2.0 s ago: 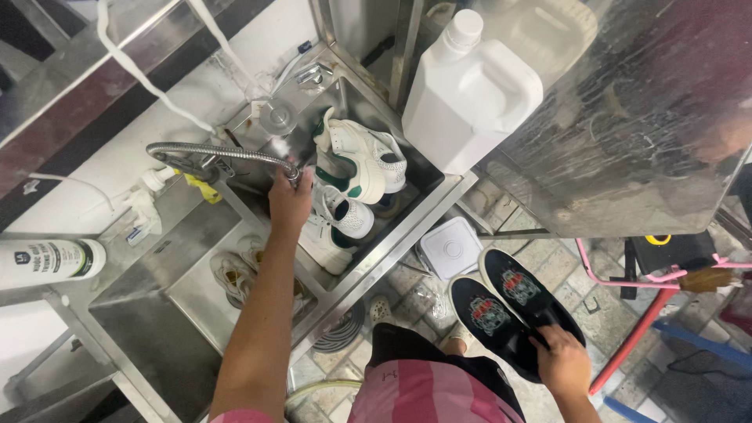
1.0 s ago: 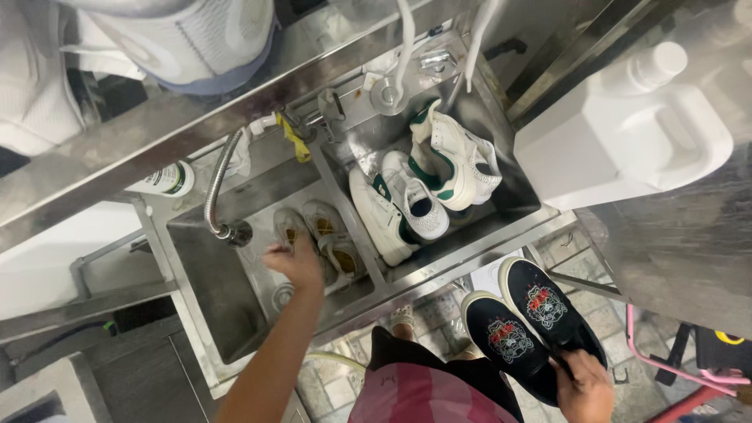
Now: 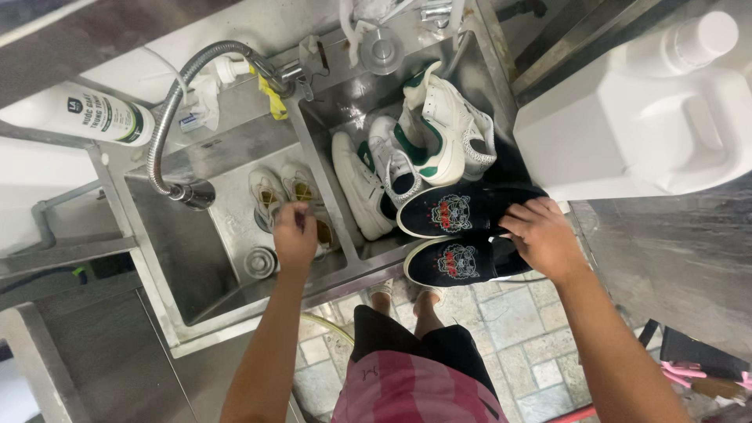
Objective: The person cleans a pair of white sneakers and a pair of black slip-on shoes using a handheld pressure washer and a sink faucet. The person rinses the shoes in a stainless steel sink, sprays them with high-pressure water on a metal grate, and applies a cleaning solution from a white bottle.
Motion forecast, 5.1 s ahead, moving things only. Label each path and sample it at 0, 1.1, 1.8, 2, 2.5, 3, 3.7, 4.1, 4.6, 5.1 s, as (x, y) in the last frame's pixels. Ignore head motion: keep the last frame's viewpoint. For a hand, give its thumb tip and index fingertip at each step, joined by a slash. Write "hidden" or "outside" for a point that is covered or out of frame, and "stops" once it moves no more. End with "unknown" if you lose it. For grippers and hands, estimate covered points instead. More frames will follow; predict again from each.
pair of black slip-on shoes: (470, 234) (434, 249) (363, 316) (341, 305) stops
off-white sneaker with yellow insole: (268, 197) (286, 214) (74, 383) outside outside outside outside outside outside outside
off-white sneaker with yellow insole: (308, 202) (308, 202) outside outside outside outside outside (15, 420) outside outside
flexible chrome faucet sprayer: (167, 118) (167, 118) (167, 118) (167, 118) (210, 171) (168, 202) (151, 250) stops
left hand: (313, 217)/(309, 211) (320, 241)/(302, 239) outside outside outside outside outside outside outside outside
right hand: (512, 236)/(503, 226) (475, 264)/(466, 254) (309, 334)/(302, 315) (279, 298)/(272, 274) (210, 234)/(202, 194) (163, 256)/(163, 241) outside outside outside outside

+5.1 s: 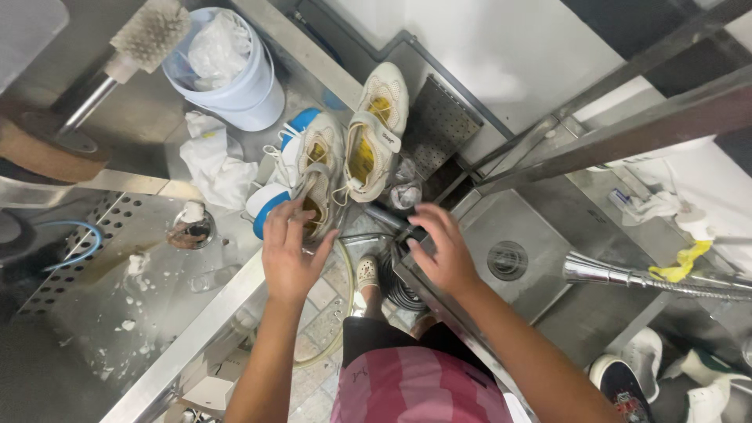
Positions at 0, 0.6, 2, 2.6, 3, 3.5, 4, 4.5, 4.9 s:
flexible chrome faucet sprayer: (658, 282) (658, 282) (658, 282) (667, 279) (640, 209) (666, 268) (652, 304) (691, 274) (698, 266)
left hand: (333, 234)/(309, 216) (476, 256)/(477, 242) (516, 240)/(531, 247) (489, 245)/(490, 244) (469, 253)/(483, 224) (492, 279)/(502, 263) (491, 309)/(484, 301) (494, 309)/(488, 304) (496, 292)/(496, 284)
right hand: (412, 246)/(415, 222) (537, 237)/(531, 248) (529, 235)/(517, 247) (581, 283)/(594, 256) (589, 195)/(593, 188) (574, 268)/(568, 260) (576, 320)/(573, 306) (609, 233)/(626, 216) (588, 235)/(590, 214)

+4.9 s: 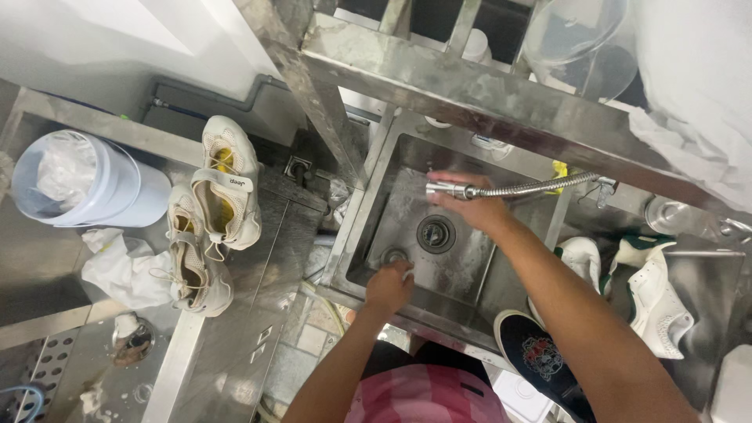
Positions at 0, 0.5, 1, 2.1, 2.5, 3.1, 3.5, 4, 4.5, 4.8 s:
flexible chrome faucet sprayer: (511, 190) (504, 216) (511, 226) (538, 194) (513, 212) (522, 237) (544, 213) (522, 223) (516, 259) (517, 257)
left hand: (409, 277)/(409, 268) (407, 220)/(422, 222) (405, 254)/(404, 256) (369, 248)/(368, 242) (364, 242)/(367, 239) (398, 265)/(397, 264) (396, 279)/(389, 271) (389, 266)/(376, 251) (393, 271)/(378, 244) (401, 270)/(393, 256)
right hand: (432, 199)/(429, 178) (433, 248)/(422, 231) (441, 274)/(431, 261) (456, 188)/(459, 165) (427, 232)/(421, 208) (459, 288)/(448, 270) (479, 235)/(484, 219) (443, 230)/(443, 205) (474, 290)/(474, 249) (471, 289)/(484, 251)

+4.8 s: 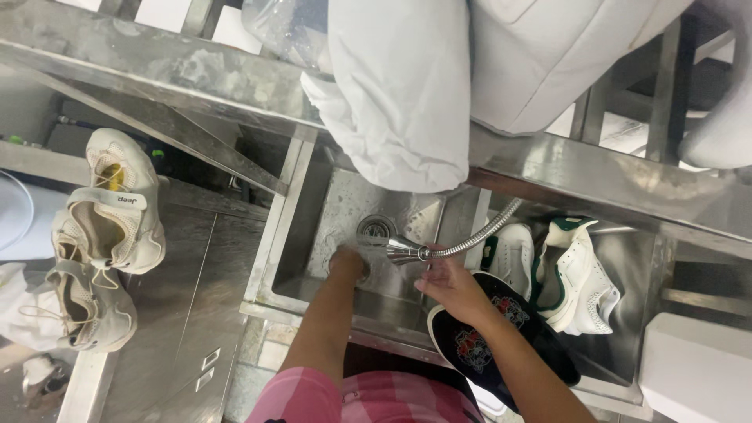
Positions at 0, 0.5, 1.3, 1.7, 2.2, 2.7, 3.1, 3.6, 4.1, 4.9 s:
flexible chrome faucet sprayer: (461, 247) (461, 256) (465, 259) (464, 257) (449, 252) (436, 259) (441, 240) stops
round metal drain strainer: (357, 268) hidden hidden hidden hidden (366, 241) stops
left hand: (359, 271)/(351, 258) (369, 234)/(358, 220) (386, 272)/(386, 246) (378, 260)/(381, 237) (375, 263)/(380, 239) (380, 257)/(378, 251) (377, 241)/(380, 233) (405, 269)/(401, 240) (437, 224)/(423, 216) (380, 218)/(398, 220)
right hand: (417, 284)/(428, 244) (405, 268)/(413, 245) (408, 270)/(415, 246) (407, 269)/(415, 245) (394, 262)/(406, 250) (408, 283)/(412, 253) (386, 237)/(379, 239) (397, 219)/(389, 224) (406, 213)/(392, 220) (391, 225)/(377, 219)

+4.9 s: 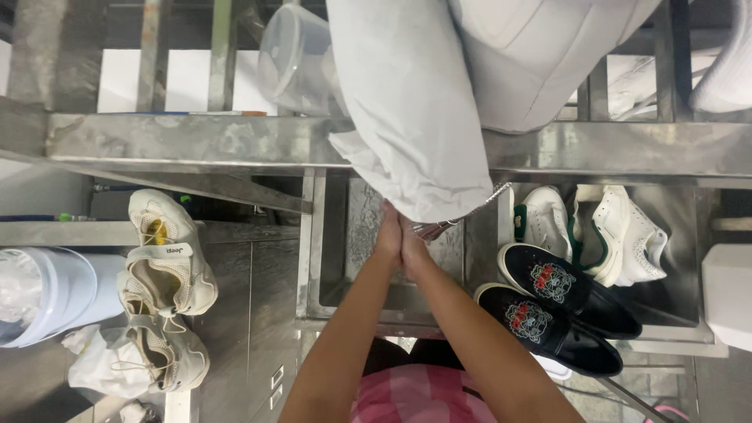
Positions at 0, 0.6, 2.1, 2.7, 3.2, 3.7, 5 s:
off-white sneaker with yellow insole: (162, 343) (162, 343) outside outside outside outside outside
off-white sneaker with yellow insole: (166, 254) (166, 254) outside outside outside outside outside
left hand: (398, 208)/(417, 207) (319, 274)/(314, 271) outside outside outside outside (679, 416)/(691, 391)
right hand: (411, 213)/(396, 209) (406, 221)/(399, 213) outside outside outside outside/(721, 421) outside/(712, 393)

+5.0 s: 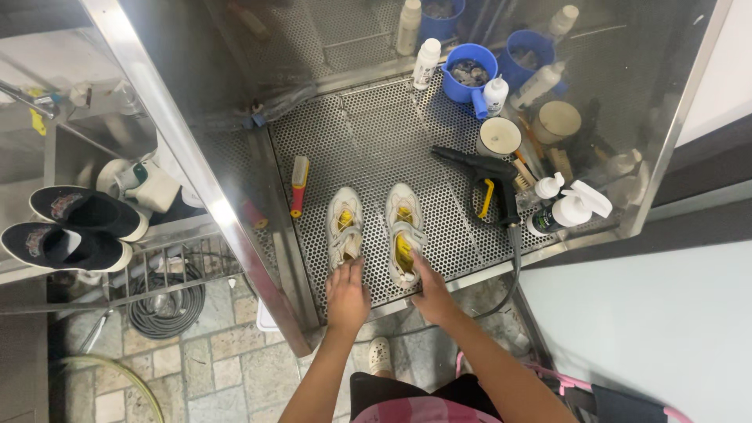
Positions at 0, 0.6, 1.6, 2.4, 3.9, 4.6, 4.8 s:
off-white sneaker with yellow insole: (344, 233) (322, 257) stops
off-white sneaker with yellow insole: (404, 233) (367, 244) (370, 212) (368, 218) (318, 210) (343, 210) (342, 206)
black pressure washer gun: (488, 176) (456, 188) (516, 261) (495, 277) (433, 247) (435, 258) (446, 251)
left hand: (362, 287)/(361, 258) (387, 291)/(372, 290) (377, 225)/(376, 227) (374, 232)/(358, 233) (317, 242)/(324, 241) (361, 226)/(347, 219) (366, 220)/(348, 217)
right hand: (416, 297)/(415, 256) (450, 234)/(470, 213) (525, 275)/(506, 286) (503, 299)/(491, 302) (475, 267)/(469, 273) (468, 286)/(463, 291) (469, 280)/(466, 286)

